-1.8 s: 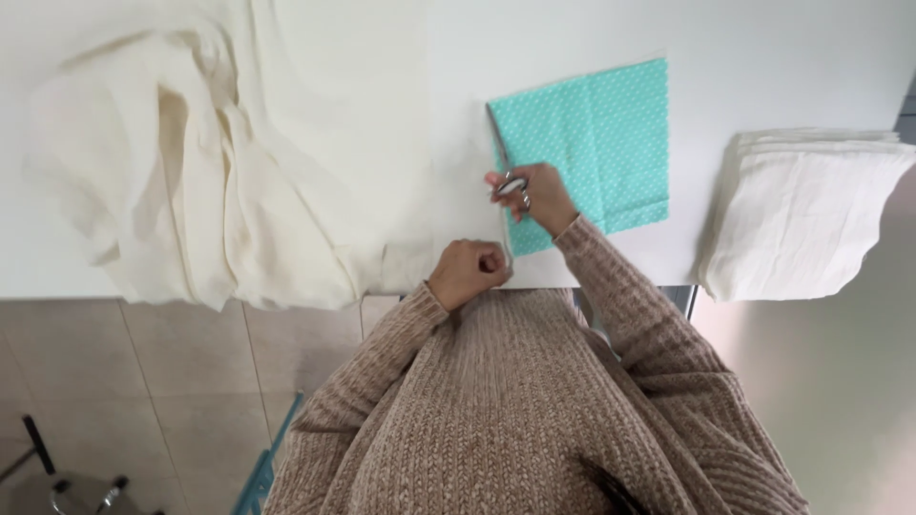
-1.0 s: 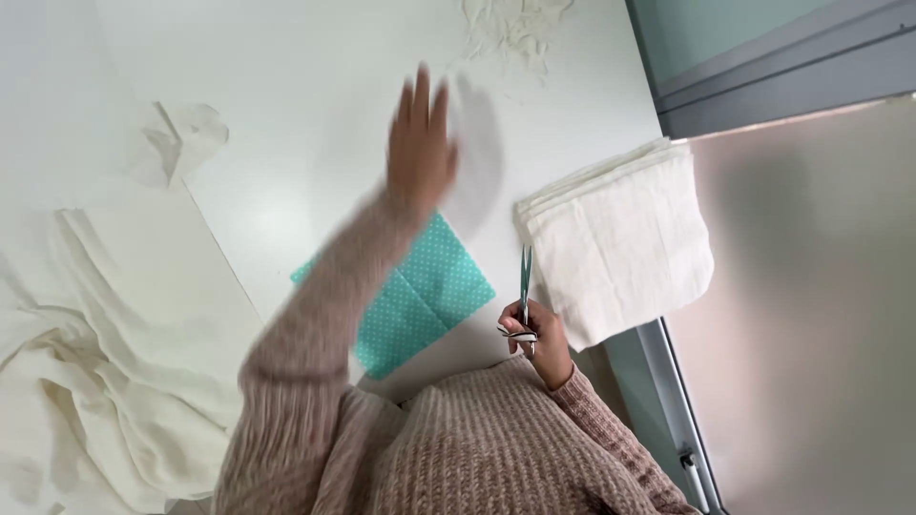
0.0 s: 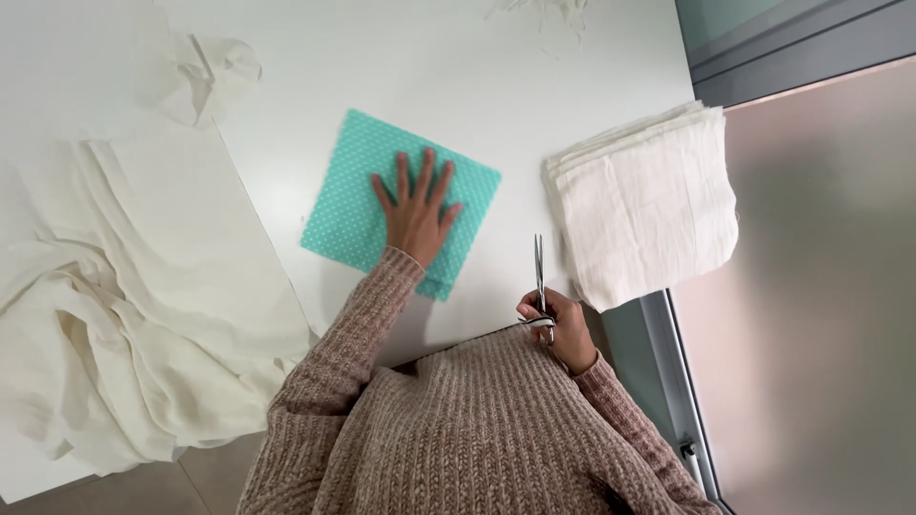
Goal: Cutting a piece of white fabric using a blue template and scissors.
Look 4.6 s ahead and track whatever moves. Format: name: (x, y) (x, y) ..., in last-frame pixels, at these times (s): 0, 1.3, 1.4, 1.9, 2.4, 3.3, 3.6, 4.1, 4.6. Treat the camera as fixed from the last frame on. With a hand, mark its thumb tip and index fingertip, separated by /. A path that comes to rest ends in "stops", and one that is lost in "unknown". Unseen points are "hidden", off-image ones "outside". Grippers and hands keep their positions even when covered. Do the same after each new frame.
metal scissors: (541, 298) (522, 292) (515, 294) (490, 295) (485, 291) (483, 282) (483, 278) (481, 273) (477, 267)
turquoise polka-dot fabric template: (401, 203) (380, 176) (375, 188) (368, 195) stops
left hand: (458, 200)/(451, 161) (375, 198)/(360, 169) (400, 209)/(402, 169) (441, 221)/(423, 183) stops
right hand: (516, 307)/(521, 311) (500, 307)/(506, 298) (499, 318)/(505, 302) (481, 317)/(489, 318) (484, 308)/(480, 302) (471, 300)/(478, 299) (469, 295)/(479, 294) (468, 291)/(476, 291) (468, 282)/(472, 286)

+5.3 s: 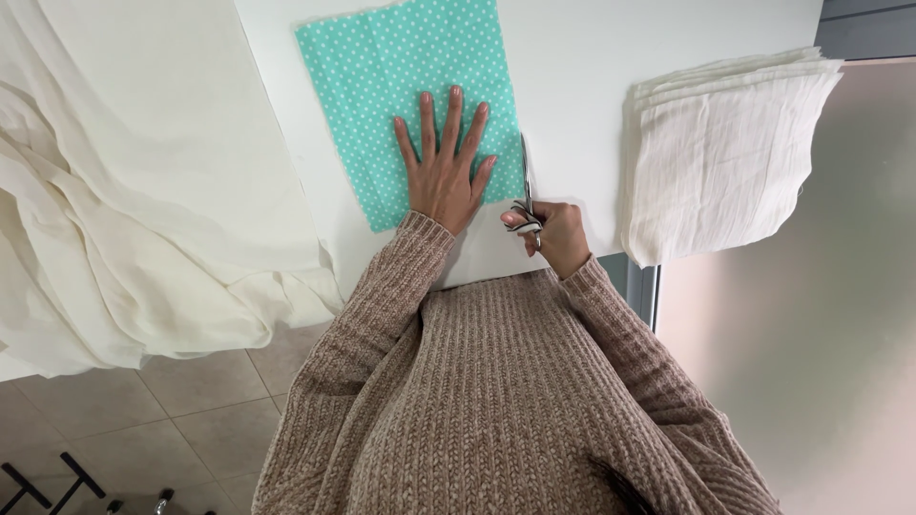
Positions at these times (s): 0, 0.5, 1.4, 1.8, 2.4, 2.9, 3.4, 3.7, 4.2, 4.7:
metal scissors: (528, 200) (530, 190) outside outside outside stops
turquoise polka-dot fabric template: (414, 109) (414, 109) (454, 106) (456, 153) (622, 269) (743, 190) (741, 165) stops
large cream-white fabric sheet: (132, 190) (132, 190) (132, 190) (132, 190) (132, 190) (132, 190) (132, 190) (132, 190) (187, 44) outside
left hand: (496, 153)/(483, 104) (495, 154)/(484, 105) (496, 172)/(488, 171) (423, 91)/(404, 41) (562, 292)/(569, 284) (709, 138)/(723, 114) (437, 175)/(413, 135) (110, 245)/(52, 216) (10, 5)/outside unknown
right hand: (504, 217)/(509, 215) (511, 203)/(511, 208) outside outside (702, 277)/(691, 254) (825, 132)/(844, 122) (633, 105)/(656, 64) (261, 216)/(234, 147) outside outside

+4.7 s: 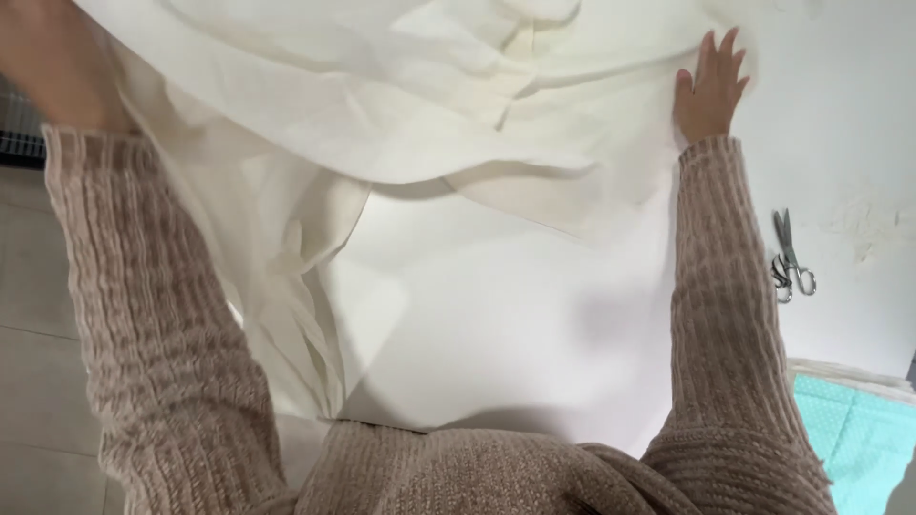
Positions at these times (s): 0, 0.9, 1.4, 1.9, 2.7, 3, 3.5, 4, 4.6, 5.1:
large cream-white fabric sheet: (386, 114) (453, 134) (417, 170) (450, 188) (465, 257) (467, 278) (417, 349) (457, 199) (496, 287) (481, 227)
right hand: (684, 66)/(710, 31) (800, 163)/(792, 166) outside (772, 114)/(818, 104) (582, 367)/(528, 337) (606, 411)/(600, 368) (836, 456)/(839, 441) (645, 355)/(651, 303) outside (712, 334)/(723, 332)

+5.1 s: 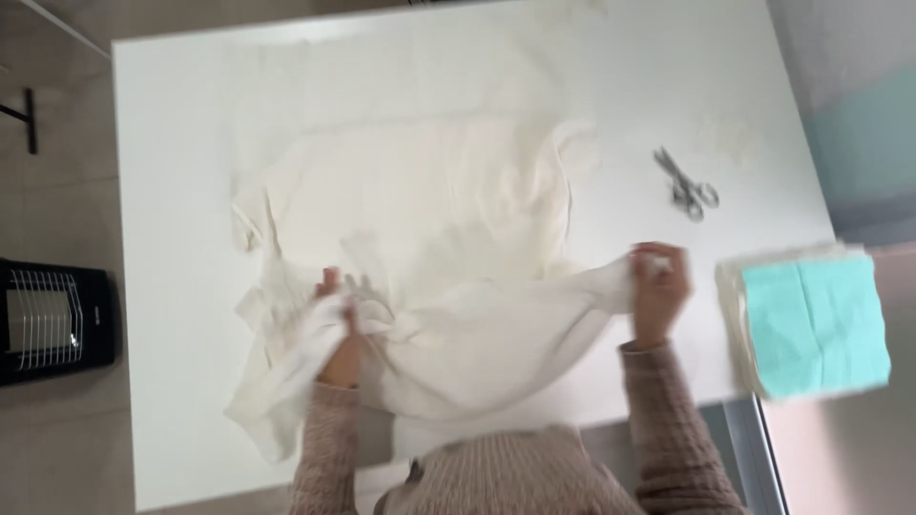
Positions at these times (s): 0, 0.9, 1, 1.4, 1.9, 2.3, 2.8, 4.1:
large cream-white fabric sheet: (422, 243) (364, 80) (328, 33) (390, 195) (367, 251) (363, 270) (358, 232) (323, 93)
left hand: (344, 299)/(336, 270) (143, 30)/(183, 87) outside/(83, 40) (225, 378)/(223, 354) (220, 426)/(230, 413) (152, 487)/(161, 433) (205, 432)/(204, 401) outside
right hand: (629, 247)/(636, 242) outside outside (661, 248)/(656, 232) (587, 305)/(603, 292) (551, 314)/(527, 305) (559, 230)/(556, 211) unknown

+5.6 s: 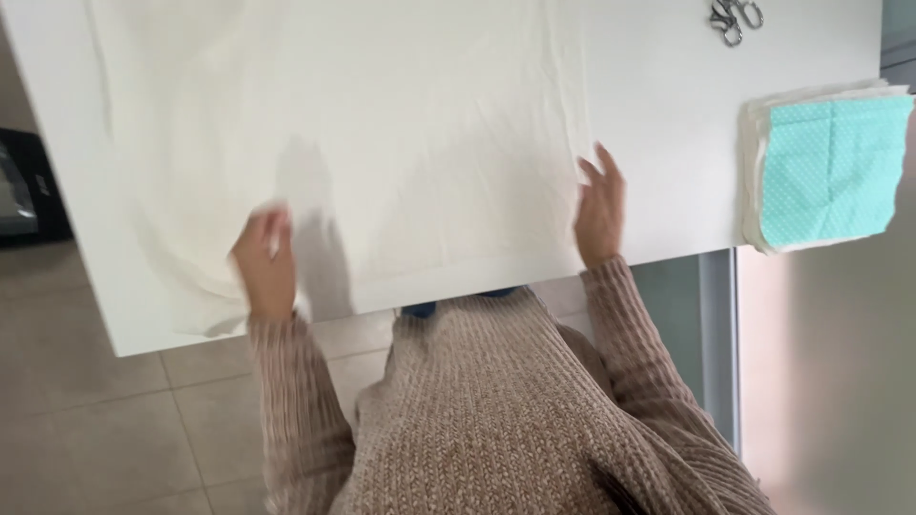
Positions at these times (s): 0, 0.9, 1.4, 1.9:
left hand: (293, 224)/(288, 219) (519, 247)/(537, 218) (535, 255)/(557, 233) (535, 263)/(560, 247)
right hand: (579, 187)/(574, 168) (553, 228)/(556, 187) (630, 253)/(611, 230) (622, 260)/(603, 249)

